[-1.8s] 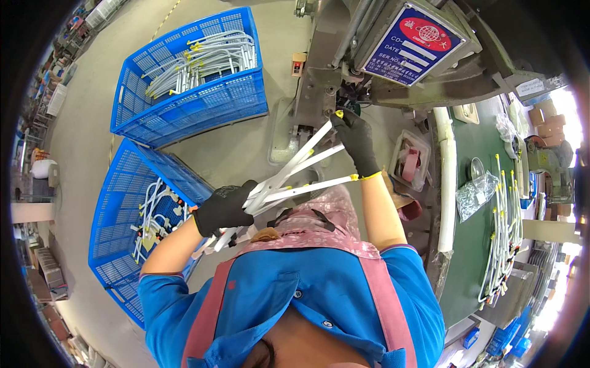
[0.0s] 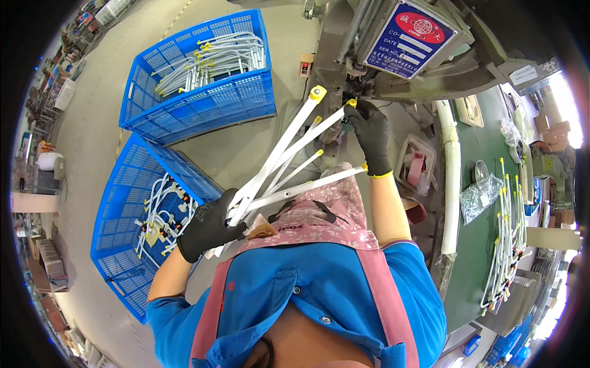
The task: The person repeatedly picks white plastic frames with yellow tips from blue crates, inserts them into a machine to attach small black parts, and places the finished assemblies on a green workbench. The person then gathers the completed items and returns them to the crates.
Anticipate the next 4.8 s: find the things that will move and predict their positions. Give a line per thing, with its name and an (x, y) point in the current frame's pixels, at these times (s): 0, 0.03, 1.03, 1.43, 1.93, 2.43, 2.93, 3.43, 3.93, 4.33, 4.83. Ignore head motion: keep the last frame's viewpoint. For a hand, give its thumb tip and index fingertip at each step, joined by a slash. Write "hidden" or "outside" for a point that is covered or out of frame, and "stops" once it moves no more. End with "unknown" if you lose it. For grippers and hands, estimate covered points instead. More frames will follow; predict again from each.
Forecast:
bundle of white U-shaped frames with yellow tips: (263, 182) (263, 182) (267, 185) (270, 188) (275, 190) (275, 189) (271, 183) (244, 177) (243, 176) (248, 181) (244, 182)
left hand: (245, 230)/(237, 193) (245, 230)/(237, 193) (254, 224)/(248, 194) (252, 232)/(247, 200) (254, 234)/(250, 204) (251, 233)/(249, 203) (248, 230)/(244, 200) (226, 221)/(222, 190) (226, 224)/(223, 188) (237, 225)/(232, 194) (233, 223)/(227, 193)
right hand: (348, 107)/(352, 103) (349, 107)/(353, 103) (346, 107)/(351, 101) (339, 103)/(333, 100) (333, 107)/(332, 112) (355, 157)/(361, 151) (360, 165)/(359, 157) (346, 105)/(348, 102) (338, 110)/(341, 103) (338, 125)/(343, 118) (334, 149)/(334, 143)

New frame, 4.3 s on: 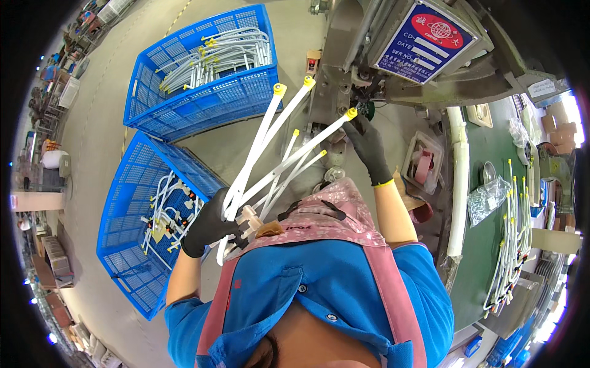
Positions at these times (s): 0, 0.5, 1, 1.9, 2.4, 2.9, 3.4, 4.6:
bundle of white U-shaped frames with yellow tips: (254, 182) (249, 183) (279, 202) (487, 238) (519, 276) (520, 272) (551, 238) (511, 254)
left hand: (242, 227)/(238, 195) (238, 225)/(232, 194) (248, 254)/(240, 230) (458, 271)/(475, 268) (481, 237)/(489, 217) (491, 230)/(491, 225) (549, 187)/(550, 177) (500, 248)/(510, 242)
right hand: (346, 125)/(351, 117) (342, 149)/(341, 143) (291, 232)/(277, 213) (452, 293)/(461, 277) (480, 336)/(485, 329) (489, 326)/(490, 322) (545, 279)/(547, 281) (446, 289)/(446, 289)

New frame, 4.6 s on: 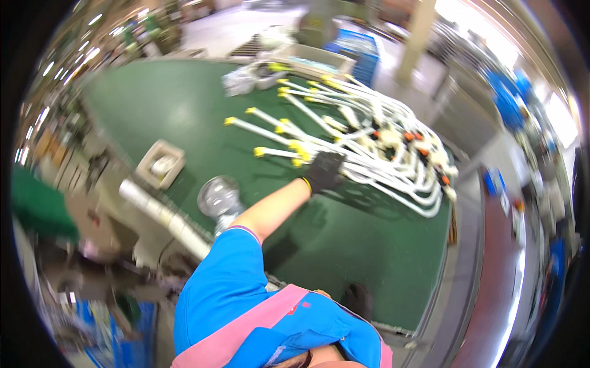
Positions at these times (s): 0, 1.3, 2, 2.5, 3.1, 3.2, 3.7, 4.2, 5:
left hand: (342, 180)/(342, 158) outside outside outside outside outside outside outside unknown
right hand: (349, 290)/(352, 286) (194, 327)/(191, 322) outside outside outside outside outside outside outside

